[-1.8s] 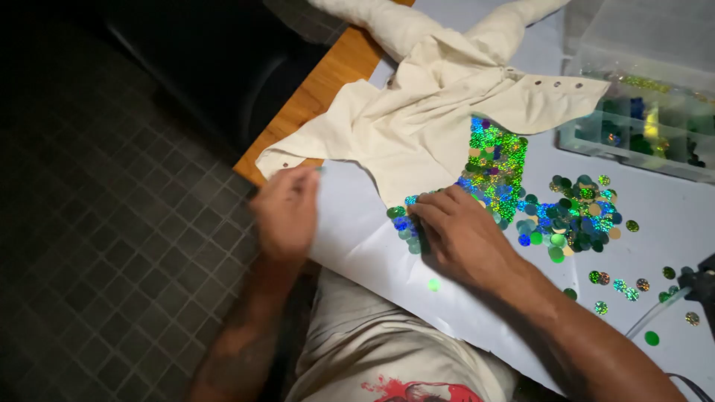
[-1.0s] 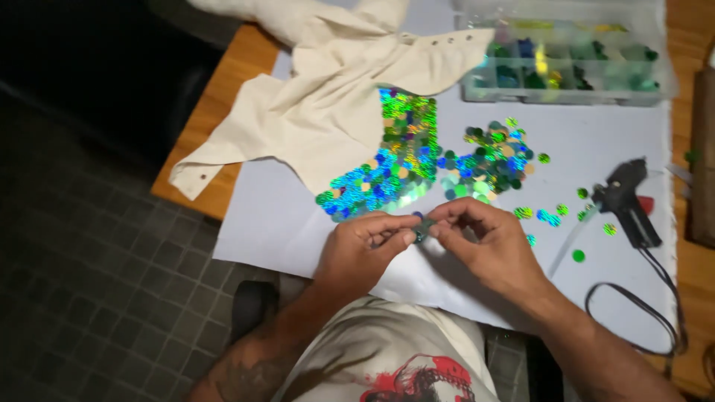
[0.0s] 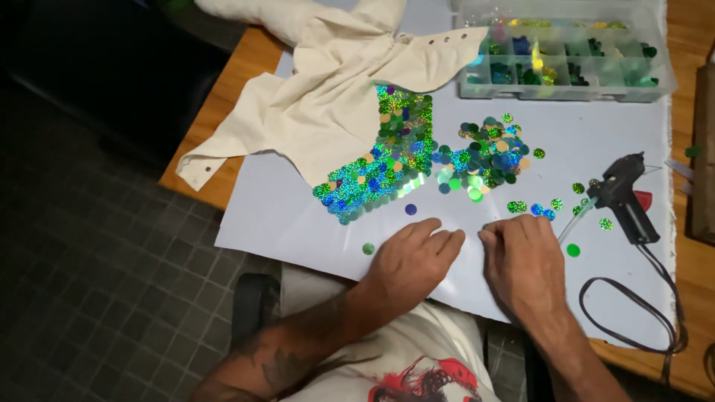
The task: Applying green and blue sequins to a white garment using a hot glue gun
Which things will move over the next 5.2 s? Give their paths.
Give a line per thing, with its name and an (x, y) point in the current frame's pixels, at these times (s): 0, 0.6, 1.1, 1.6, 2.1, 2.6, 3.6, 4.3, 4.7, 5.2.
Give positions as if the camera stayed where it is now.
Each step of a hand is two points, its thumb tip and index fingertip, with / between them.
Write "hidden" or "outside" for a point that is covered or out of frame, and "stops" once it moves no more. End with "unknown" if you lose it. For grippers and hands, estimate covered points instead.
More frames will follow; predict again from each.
black hot glue gun: (623, 194) (623, 194) (623, 194) (623, 194) (623, 194) (623, 194) (633, 163) (350, 159) stops
blue-green holographic sequin: (487, 228) hidden hidden hidden (484, 239) stops
left hand: (449, 242)/(460, 237) (461, 230)/(454, 236) (465, 232)/(470, 223) (485, 246)/(453, 226) (463, 234)/(446, 239) (463, 266)/(445, 274) (353, 232)/(343, 200) (316, 251)/(313, 191) stops
right hand: (486, 228)/(493, 232) (487, 228)/(502, 238) (480, 225)/(477, 232) (474, 227)/(496, 225) (494, 219)/(490, 228) (489, 221)/(492, 225) (611, 190)/(625, 235) (343, 166)/(383, 200) (340, 160)/(375, 200) (344, 164)/(384, 199)

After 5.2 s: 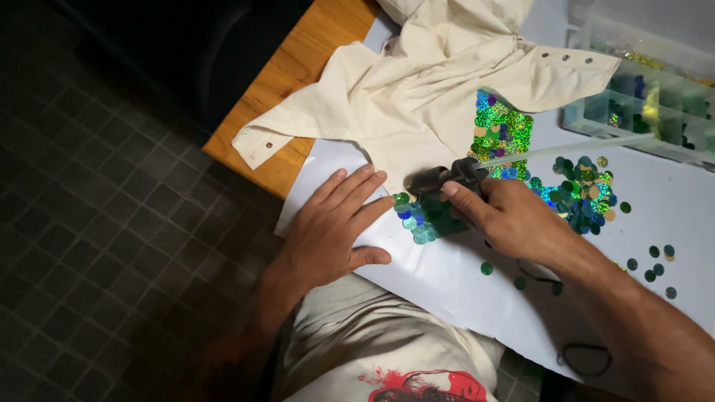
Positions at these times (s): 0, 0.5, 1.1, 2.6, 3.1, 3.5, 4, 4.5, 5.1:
black hot glue gun: (455, 178) (441, 177) (449, 178) (448, 175) (452, 175) (460, 182) (602, 241) (673, 254) (693, 259)
left hand: (395, 266)/(394, 198) (394, 264)/(393, 197) (394, 266)/(393, 198) (396, 265)/(394, 197) (396, 265)/(394, 197) (394, 265)/(393, 199) (393, 229)/(385, 208) (508, 230)/(509, 222) (557, 200)/(569, 198)
right hand: (447, 180)/(478, 227) (434, 178)/(461, 225) (443, 182)/(467, 227) (439, 183)/(467, 224) (443, 177)/(465, 221) (452, 196)/(478, 218) (613, 271)/(612, 226) (671, 318)/(706, 260) (681, 315)/(704, 262)

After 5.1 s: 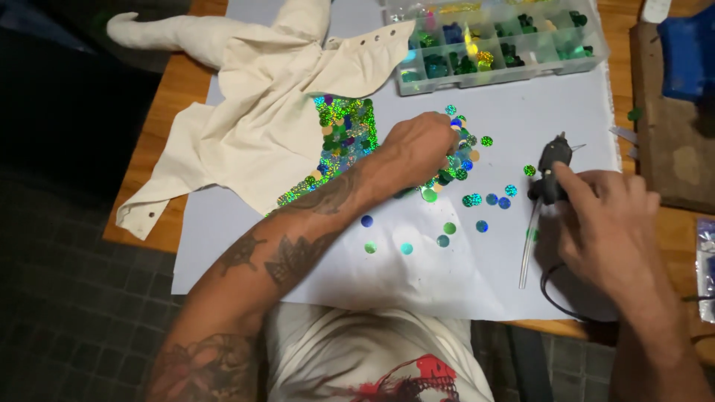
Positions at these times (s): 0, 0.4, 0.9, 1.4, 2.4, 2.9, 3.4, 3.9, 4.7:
green sequin: hidden (471, 159) (392, 173) (297, 193) (272, 205) (278, 208) (253, 208) stops
green sequin: hidden (448, 160) (362, 211) (324, 273) (307, 275) (307, 274) (306, 275) (297, 262) (269, 233)
left hand: (435, 161)/(443, 154) (448, 156)/(444, 160) (358, 207)/(356, 209) (318, 277)/(318, 274) (303, 276)/(301, 271) (303, 276)/(303, 272) (303, 277)/(301, 272) (291, 262)/(296, 260) (259, 233)/(269, 228)
right hand: (568, 224)/(558, 168) (477, 167)/(470, 153) (397, 163)/(397, 162) (303, 183)/(315, 196) (276, 204)/(286, 207) (278, 208)/(295, 209) (271, 215)/(269, 208) (273, 217)/(268, 211) (263, 226)/(265, 230)

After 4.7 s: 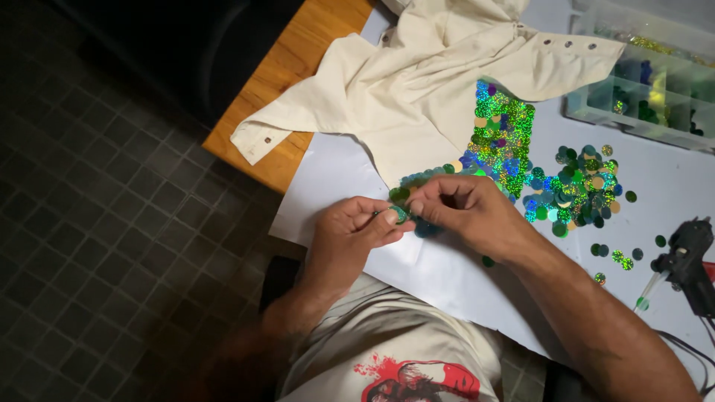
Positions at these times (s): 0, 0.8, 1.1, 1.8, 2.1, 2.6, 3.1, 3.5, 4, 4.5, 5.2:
green sequin: (399, 213) (408, 217) hidden hidden hidden (400, 184) stops
left hand: (394, 211)/(394, 206) (406, 220)/(405, 209) (409, 236)/(411, 230) (409, 244)/(410, 251) (406, 244)/(406, 240) (400, 240)/(400, 238) (398, 237)/(402, 236) (396, 236)/(400, 235) (395, 235)/(400, 234) (395, 233)/(399, 233) (382, 199)/(378, 203)
right hand: (409, 207)/(409, 212) (408, 196)/(409, 202) (414, 219)/(415, 220) (422, 228)/(425, 234) (439, 168)/(451, 187) (409, 175)/(406, 186) (397, 185)/(402, 184) (396, 184)/(403, 180) (422, 156)/(427, 155) (448, 167)/(453, 185) (422, 210)/(415, 201)

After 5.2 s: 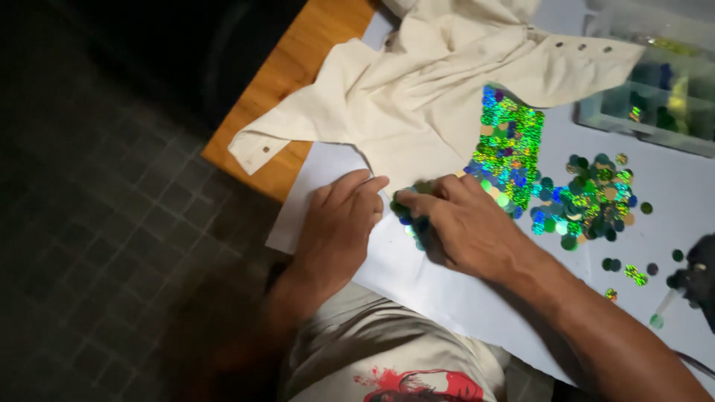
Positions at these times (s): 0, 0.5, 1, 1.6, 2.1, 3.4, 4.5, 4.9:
black hot glue gun: (700, 274) (700, 274) (700, 274) outside (461, 198) (443, 189) outside outside
left hand: (380, 208)/(376, 212) (366, 208)/(366, 213) (421, 266)/(420, 264) (461, 320)/(465, 321) (435, 320)/(439, 319) (421, 311)/(424, 315) (467, 336)/(469, 334) (453, 332)/(456, 330)
right hand: (421, 221)/(413, 212) (564, 194)/(597, 176) outside (701, 259)/(707, 296) (454, 201)/(485, 252) (435, 199)/(469, 236) (665, 280)/(707, 243) (496, 265)/(500, 252)

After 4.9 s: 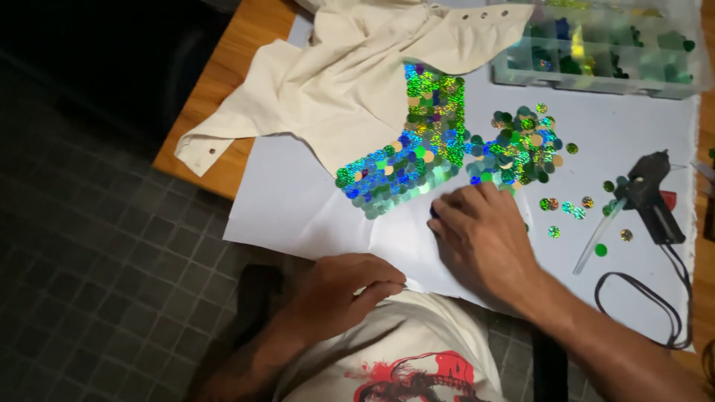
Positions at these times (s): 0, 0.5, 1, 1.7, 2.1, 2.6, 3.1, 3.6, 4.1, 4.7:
dark blue sequin: (435, 211) hidden hidden (342, 173) stops
left hand: (397, 285)/(401, 283) (394, 288)/(398, 288) (364, 256)/(367, 255) (328, 202)/(328, 205) (322, 206)/(325, 210) (320, 200)/(322, 209) (326, 195)/(329, 203) (332, 197)/(329, 203) (338, 194)/(336, 202) (335, 189)/(336, 191)
right hand: (432, 220)/(434, 208) (418, 282)/(411, 262) (388, 204)/(396, 205) (342, 172)/(351, 171) (328, 174)/(333, 167) (357, 124)/(355, 131) (457, 195)/(448, 198) (432, 200)/(436, 208) (424, 208)/(424, 205) (428, 219)/(428, 220)

